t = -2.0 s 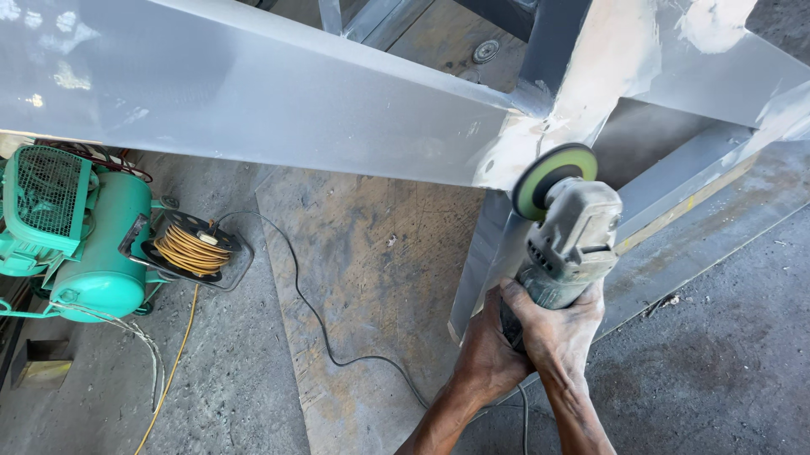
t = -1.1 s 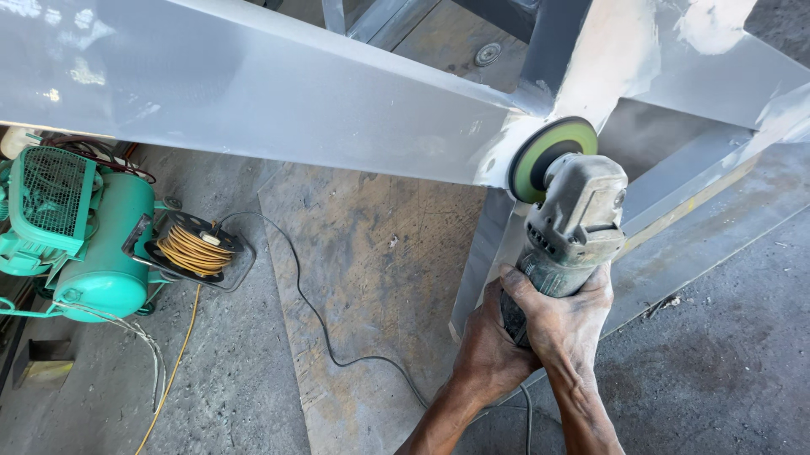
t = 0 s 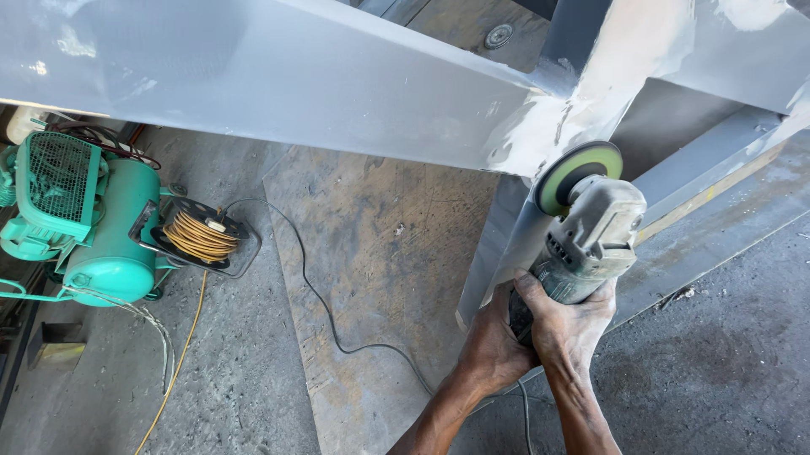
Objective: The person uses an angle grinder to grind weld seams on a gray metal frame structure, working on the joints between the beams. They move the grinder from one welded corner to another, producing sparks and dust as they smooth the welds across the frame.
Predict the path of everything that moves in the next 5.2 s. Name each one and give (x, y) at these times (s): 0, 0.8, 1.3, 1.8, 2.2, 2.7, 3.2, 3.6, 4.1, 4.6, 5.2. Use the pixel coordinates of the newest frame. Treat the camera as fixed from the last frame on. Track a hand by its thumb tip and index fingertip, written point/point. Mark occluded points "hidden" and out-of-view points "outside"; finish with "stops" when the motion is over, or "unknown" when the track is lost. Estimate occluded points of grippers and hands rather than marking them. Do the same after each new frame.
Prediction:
gray angle grinder with green disc: (583, 246) (555, 239) (569, 243) (575, 225) (592, 212) (592, 207) (599, 217) (530, 232) (547, 241) (567, 232) (572, 213)
left hand: (558, 347)/(521, 283) (563, 346)/(516, 281) (564, 352)/(517, 285) (571, 341)/(522, 269) (573, 341)/(525, 270) (582, 343)/(533, 268) (574, 342)/(525, 270) (560, 325)/(535, 271) (553, 334)/(508, 279) (559, 337)/(517, 274) (561, 330)/(517, 268)
right hand: (521, 276)/(565, 256) (504, 284)/(544, 254) (511, 283)/(559, 254) (513, 263)/(562, 229) (525, 257)/(573, 227) (523, 253)/(575, 221) (529, 258)/(573, 232) (485, 274)/(531, 236) (500, 280)/(540, 251) (510, 275)/(553, 243) (510, 265)/(554, 231)

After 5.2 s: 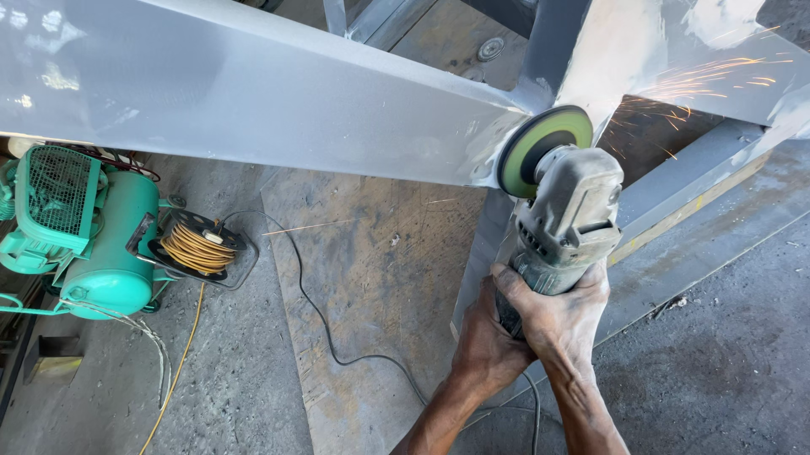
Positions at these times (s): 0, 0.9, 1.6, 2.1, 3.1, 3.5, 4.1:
gray angle grinder with green disc: (563, 224) (570, 223) (543, 239) (560, 244) (576, 233) (530, 253) (525, 258)
left hand: (554, 341)/(511, 278) (546, 341)/(510, 281) (539, 341)/(498, 279) (543, 351)/(505, 287) (550, 346)/(510, 283) (545, 339)/(505, 285) (537, 346)/(501, 294)
right hand: (502, 276)/(546, 242) (502, 268)/(545, 239) (484, 282)/(524, 249) (500, 283)/(540, 255) (513, 270)/(552, 250) (487, 291)/(523, 258) (480, 299)/(519, 268)

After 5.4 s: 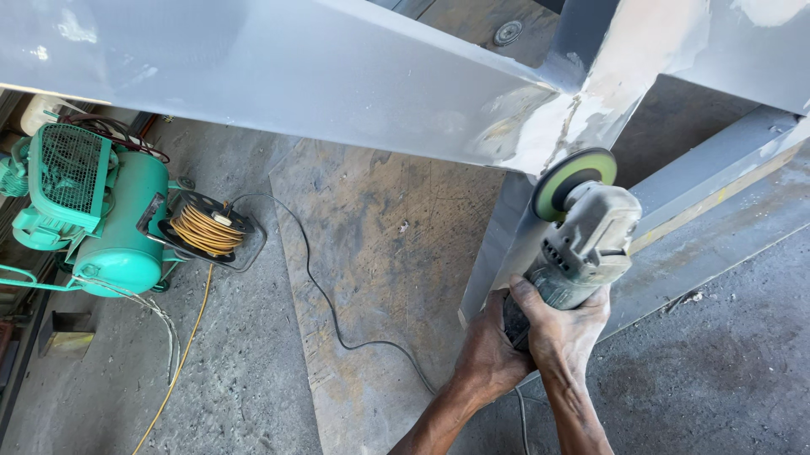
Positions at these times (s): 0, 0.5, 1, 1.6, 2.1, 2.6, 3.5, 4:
gray angle grinder with green disc: (581, 249) (595, 234) (592, 212) (599, 194) (562, 210) (549, 219) (666, 221) (731, 193)
left hand: (552, 350)/(515, 293) (561, 345)/(522, 283) (561, 338)/(517, 269) (577, 322)/(522, 249) (582, 314)/(531, 244) (585, 307)/(541, 245) (613, 338)/(580, 250) (633, 320)/(622, 220)
right hand: (516, 282)/(555, 259) (527, 268)/(570, 244) (522, 256)/(563, 228) (534, 237)/(580, 206) (509, 249)/(555, 211) (506, 257)/(557, 211) (596, 261)/(626, 237) (631, 247)/(668, 218)

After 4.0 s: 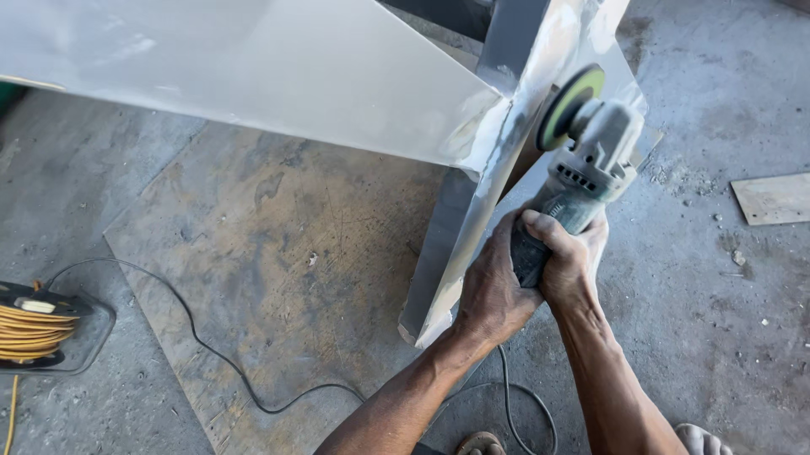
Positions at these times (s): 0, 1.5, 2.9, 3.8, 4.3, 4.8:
gray angle grinder with green disc: (583, 172) (508, 159) (497, 150) (506, 137) (515, 142) (497, 166)
left hand: (545, 280)/(520, 205) (522, 261)/(467, 209) (545, 239)/(501, 196) (537, 242)/(470, 187) (540, 254)/(472, 195) (524, 266)/(460, 211)
right hand: (534, 223)/(548, 198) (471, 202)/(494, 171) (469, 199)/(502, 158) (476, 186)/(501, 151) (477, 195)/(503, 163) (467, 209)/(491, 175)

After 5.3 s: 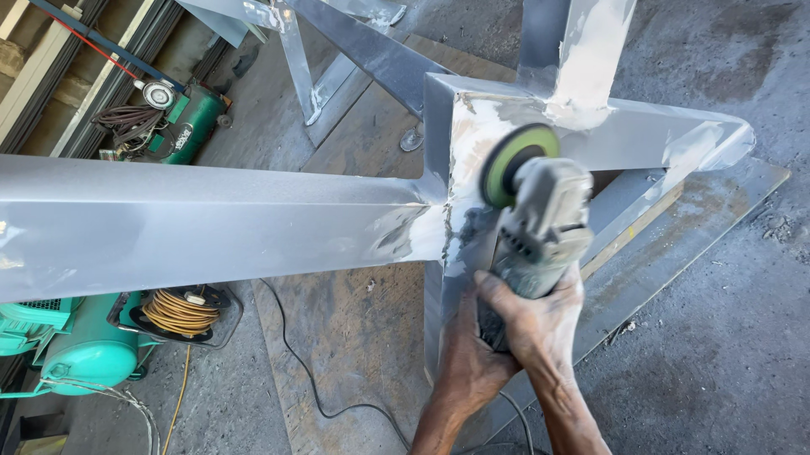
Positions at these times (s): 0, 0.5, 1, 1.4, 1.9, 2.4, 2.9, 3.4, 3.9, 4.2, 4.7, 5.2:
gray angle grinder with green disc: (539, 233) (543, 233) (570, 213) (576, 213) (562, 223) (537, 236) (531, 218) (533, 197) (561, 180) (537, 176) (540, 167) (546, 205)
left hand: (543, 349)/(490, 275) (540, 347)/(492, 276) (556, 331)/(511, 261) (564, 337)/(523, 266) (565, 333)/(522, 275) (563, 335)/(522, 280) (562, 320)/(519, 265) (565, 314)/(512, 248) (569, 314)/(514, 240) (567, 308)/(509, 234) (573, 307)/(509, 232) (561, 323)/(506, 254)
right hand: (483, 281)/(524, 244) (486, 279)/(525, 248) (512, 261)/(557, 228) (514, 261)/(553, 232) (508, 270)/(547, 236) (493, 287)/(525, 251) (487, 273)/(528, 229) (482, 256)/(529, 206) (499, 240)/(539, 198) (485, 242)/(532, 192) (486, 235)/(532, 185) (491, 261)/(532, 216)

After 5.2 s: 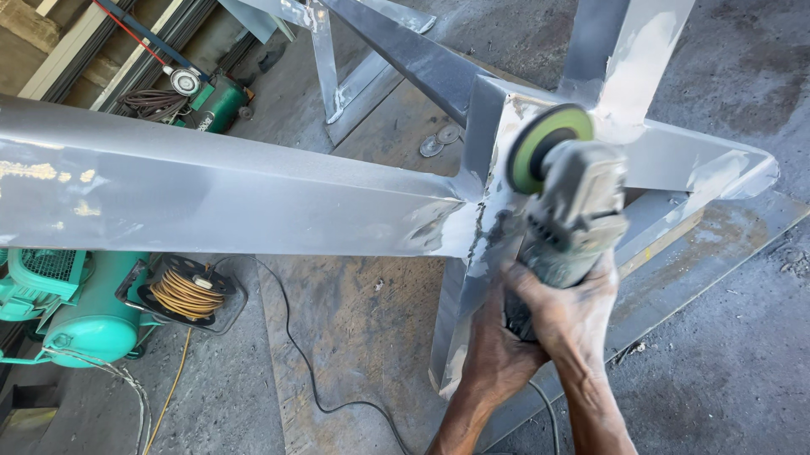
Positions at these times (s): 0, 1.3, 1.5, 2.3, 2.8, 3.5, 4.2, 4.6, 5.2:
gray angle grinder with green disc: (568, 219) (576, 249) (602, 248) (508, 299) (519, 296) (534, 273) (550, 252) (599, 213) (573, 220)
left hand: (574, 337)/(522, 265) (594, 339)/(552, 273) (584, 352)/(548, 287) (551, 384)/(507, 329) (553, 378)/(507, 331) (555, 370)/(515, 326) (580, 342)/(536, 289) (592, 327)/(546, 273) (607, 313)/(583, 276)
right hand: (510, 268)/(553, 228) (531, 287)/(573, 254) (544, 287)/(575, 262) (473, 344)/(508, 305) (481, 338)/(516, 300) (494, 324)/(522, 293) (505, 300)/(545, 262) (538, 260)/(576, 230) (527, 271)/(563, 232)

